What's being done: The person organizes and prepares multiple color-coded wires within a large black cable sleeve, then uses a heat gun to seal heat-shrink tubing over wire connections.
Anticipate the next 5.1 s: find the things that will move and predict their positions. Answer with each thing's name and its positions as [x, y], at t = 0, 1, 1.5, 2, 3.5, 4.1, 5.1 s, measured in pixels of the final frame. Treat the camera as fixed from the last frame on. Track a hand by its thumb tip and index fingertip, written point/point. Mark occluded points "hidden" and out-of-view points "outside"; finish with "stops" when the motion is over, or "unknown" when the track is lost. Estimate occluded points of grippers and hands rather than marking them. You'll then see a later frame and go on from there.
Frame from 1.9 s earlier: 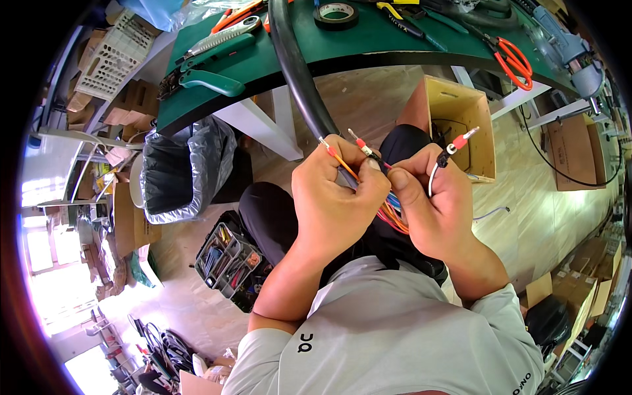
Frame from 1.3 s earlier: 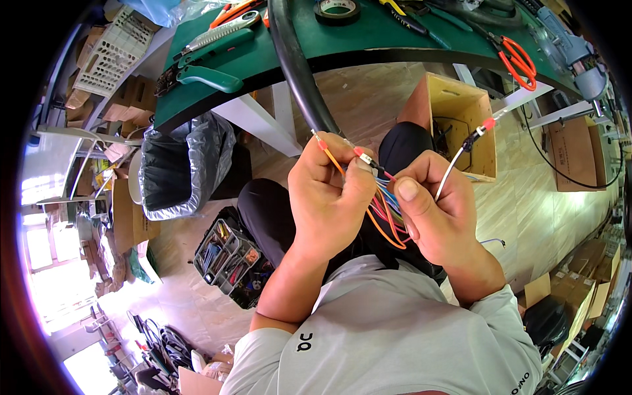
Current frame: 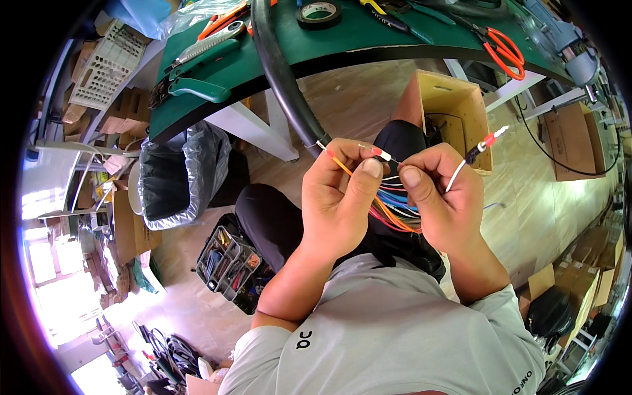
black sleeved cable with colored wires: [324, 148] [324, 144] [340, 175] [358, 174] [342, 172] [337, 170] [338, 151]
small piece of black tape: [386, 167] [375, 173] [254, 114] hidden hidden hidden hidden
small piece of black tape: [472, 155] [479, 160] [466, 186] [532, 159] [502, 186] hidden hidden
left hand: [371, 161]/[376, 153] [361, 164]/[361, 168] [242, 125]/[254, 111] [153, 177]/[153, 172] [388, 203]/[398, 175] [399, 212]/[400, 194] [446, 172]/[430, 161]
right hand: [405, 173]/[410, 172] [411, 198]/[401, 206] [417, 196]/[403, 200] [476, 156]/[467, 158] [491, 187]/[479, 188] [443, 230]/[447, 220] [449, 212]/[442, 214]

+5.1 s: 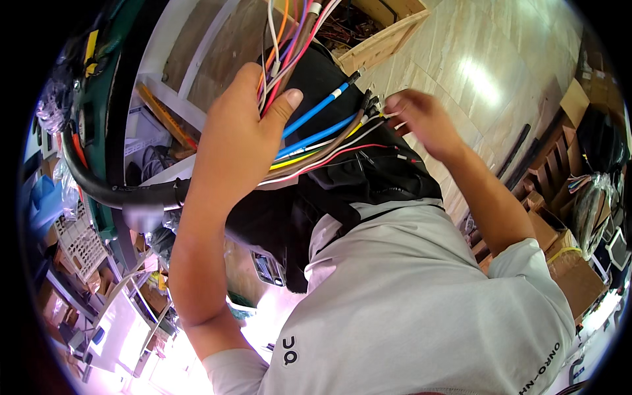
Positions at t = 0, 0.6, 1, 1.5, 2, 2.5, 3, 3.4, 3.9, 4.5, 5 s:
black sleeved cable with colored wires: [184, 194] [189, 182] [199, 178] [158, 213] [183, 201] [147, 211] [143, 219] [155, 254] [165, 287] [171, 291] [171, 289]
small piece of black tape: hidden hidden hidden hidden hidden [151, 82] [153, 159] [160, 260] [193, 297] [201, 294] [202, 293]
left hand: [297, 92]/[269, 100] [303, 92]/[274, 92] [309, 110]/[286, 102] [299, 110]/[318, 115] [299, 126]/[316, 144] [142, 113]/[156, 85] [157, 172]/[159, 160] [164, 270]/[161, 265] [194, 301]/[196, 299] [199, 301]/[198, 291] [201, 297]/[200, 292]
right hand: [393, 102]/[390, 105] [346, 157]/[338, 135] [381, 161]/[376, 152] [355, 23]/[308, 9] [295, 99]/[281, 61] [251, 100]/[266, 129] [177, 155]/[214, 154] [181, 277]/[202, 265] [193, 300]/[203, 293] [205, 295]/[208, 291] [205, 294]/[210, 290]

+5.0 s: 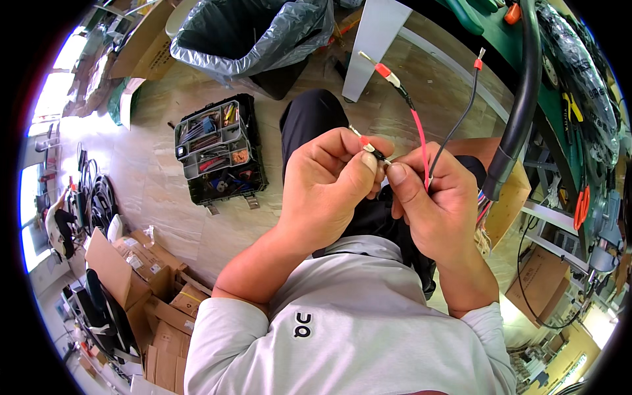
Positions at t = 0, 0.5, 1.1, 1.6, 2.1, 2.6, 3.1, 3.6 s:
small piece of black tape: [379, 155] [384, 162] [400, 154] [396, 160] [405, 156] [424, 163] stops
left hand: [371, 151]/[382, 152] [374, 158]/[376, 159] [401, 160]/[394, 157] [393, 165]/[386, 166] [407, 166]/[395, 165] [395, 162]/[384, 164] [419, 160]/[418, 155] [415, 154]/[404, 154]
right hand: [394, 170]/[396, 178] [407, 168]/[395, 184] [422, 167]/[412, 184] [422, 168]/[408, 187] [423, 174]/[414, 184] [450, 172]/[427, 186] [448, 169]/[425, 188] [436, 174]/[426, 177]

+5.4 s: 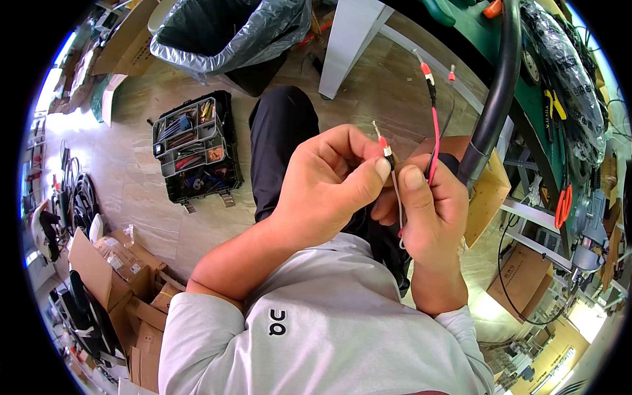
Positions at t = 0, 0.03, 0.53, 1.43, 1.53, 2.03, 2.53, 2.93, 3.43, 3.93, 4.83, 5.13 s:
black sleeved cable with colored wires: [468, 174] [468, 174] [471, 173] [469, 174] [470, 174] [475, 167] [474, 170] [473, 170] [475, 167] [481, 162] [484, 187] [484, 184]
small piece of black tape: [391, 161] [390, 161] [392, 160] [389, 173] [391, 172] [415, 159] [394, 160] [397, 163] [413, 154] [415, 166] [476, 215] [474, 207]
left hand: [383, 161]/[378, 163] [383, 161]/[377, 162] [385, 163]/[378, 162] [378, 169]/[362, 173] [374, 172]/[366, 170] [400, 168]/[400, 156] [384, 159]/[382, 160] [385, 162]/[385, 162] [407, 156]/[403, 149] [404, 165]/[396, 163] [468, 207]/[464, 213] [468, 200]/[464, 201]
right hand: [408, 170]/[394, 183] [407, 170]/[396, 180] [391, 175]/[405, 167] [406, 173]/[396, 180] [409, 174]/[397, 183] [434, 161]/[413, 167] [397, 169]/[404, 162] [414, 161]/[398, 174] [434, 149]/[411, 164] [441, 162]/[435, 155] [511, 211]/[483, 203] [507, 202]/[485, 192]

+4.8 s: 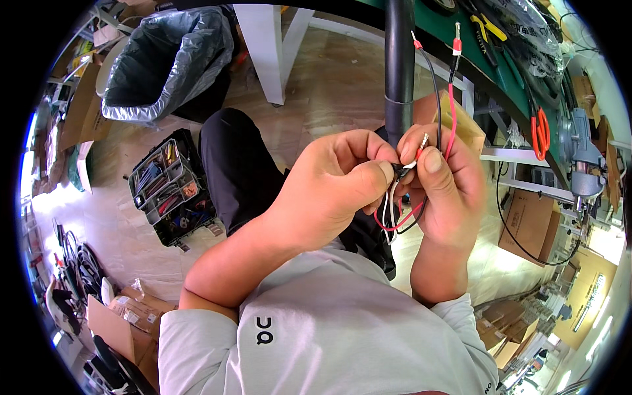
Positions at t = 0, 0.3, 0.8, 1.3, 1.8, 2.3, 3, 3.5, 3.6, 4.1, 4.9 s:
black sleeved cable with colored wires: [399, 136] [399, 133] [394, 119] [394, 120] [392, 123] [392, 120] [390, 127] [392, 120] [393, 118] [388, 116] [393, 122]
small piece of black tape: [400, 171] [395, 163] [375, 145] [346, 133] [334, 138] [337, 136] [341, 145] [340, 127] [341, 125] [351, 122] [345, 137]
left hand: [388, 166]/[389, 173] [386, 158]/[387, 160] [358, 135]/[361, 143] [326, 123]/[333, 132] [317, 126]/[321, 133] [316, 128]/[320, 128] [314, 118]/[326, 129] [311, 108]/[323, 118] [311, 107]/[320, 115] [312, 121]/[333, 127] [341, 145]/[332, 139]
right hand: [438, 151]/[408, 155] [429, 143]/[405, 142] [381, 162]/[388, 151] [348, 155]/[357, 160] [355, 149]/[346, 167] [371, 146]/[351, 169] [382, 164]/[353, 188] [348, 157]/[355, 155] [349, 144]/[354, 147] [364, 141]/[359, 151] [377, 144]/[360, 162]

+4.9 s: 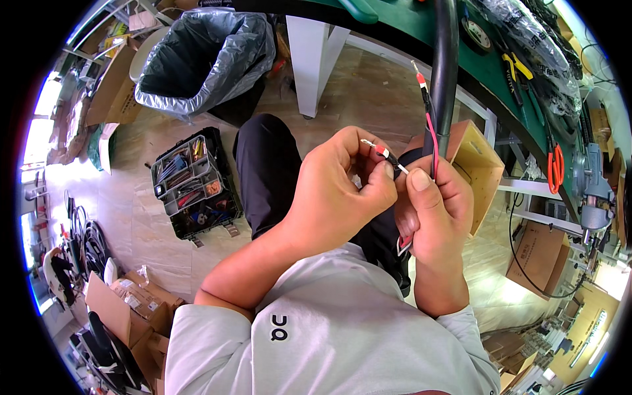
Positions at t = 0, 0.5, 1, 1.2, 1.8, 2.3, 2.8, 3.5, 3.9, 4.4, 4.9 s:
black sleeved cable with colored wires: [434, 153] [435, 148] [434, 158] [436, 155] [433, 163] [428, 165] [423, 168] [437, 157] [441, 152] [445, 151] [439, 154]
small piece of black tape: [393, 161] [387, 156] [397, 177] [400, 162] [236, 86] hidden hidden hidden hidden hidden hidden
left hand: [388, 167]/[379, 160] [382, 163]/[372, 158] [378, 165]/[368, 154] [386, 170]/[378, 160] [236, 90]/[240, 88] [179, 74]/[177, 69] [191, 80]/[192, 77] [192, 87]/[192, 89] [194, 86]/[191, 88] [199, 83]/[193, 88] [201, 47]/[211, 53]
right hand: [422, 171]/[404, 185] [403, 173]/[399, 176] [431, 188]/[409, 200] [442, 174]/[416, 189] [449, 186]/[433, 189] [448, 201]/[442, 213] [453, 194]/[442, 194] [438, 181]/[426, 190] [438, 176]/[426, 185] [433, 181]/[421, 189] [405, 176]/[399, 176]

